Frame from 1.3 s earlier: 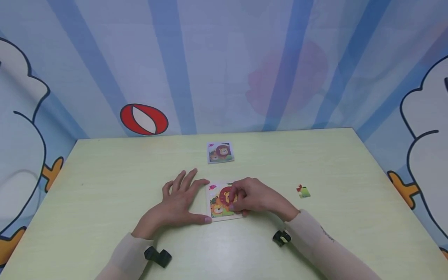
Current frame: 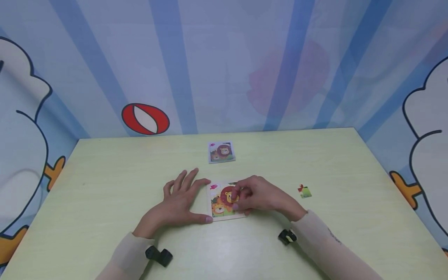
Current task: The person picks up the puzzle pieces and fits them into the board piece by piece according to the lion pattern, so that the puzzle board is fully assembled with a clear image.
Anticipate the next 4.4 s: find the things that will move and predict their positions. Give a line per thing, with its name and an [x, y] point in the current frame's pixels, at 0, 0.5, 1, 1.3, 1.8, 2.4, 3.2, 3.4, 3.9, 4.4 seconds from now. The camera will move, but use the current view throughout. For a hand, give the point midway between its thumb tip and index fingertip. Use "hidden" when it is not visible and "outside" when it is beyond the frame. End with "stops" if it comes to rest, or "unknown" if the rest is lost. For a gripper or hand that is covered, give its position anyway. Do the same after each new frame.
green puzzle piece with red tabs: [305, 191] [305, 191] hidden hidden hidden [305, 190] [304, 192] [305, 190] [305, 191] [291, 185]
right hand: [232, 200] [241, 199] [258, 194] [270, 190] [290, 188] [296, 187] [295, 187] [296, 187] [298, 186] [285, 180]

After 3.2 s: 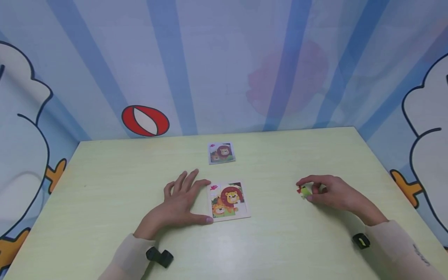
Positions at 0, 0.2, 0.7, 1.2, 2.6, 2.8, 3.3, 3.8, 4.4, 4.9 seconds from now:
green puzzle piece with red tabs: [305, 191] [305, 190] [305, 190] [291, 185] [248, 197] [245, 200] [242, 206] stops
right hand: [296, 187] [296, 187] [298, 186] [285, 180] [245, 191] [242, 193] [238, 198] stops

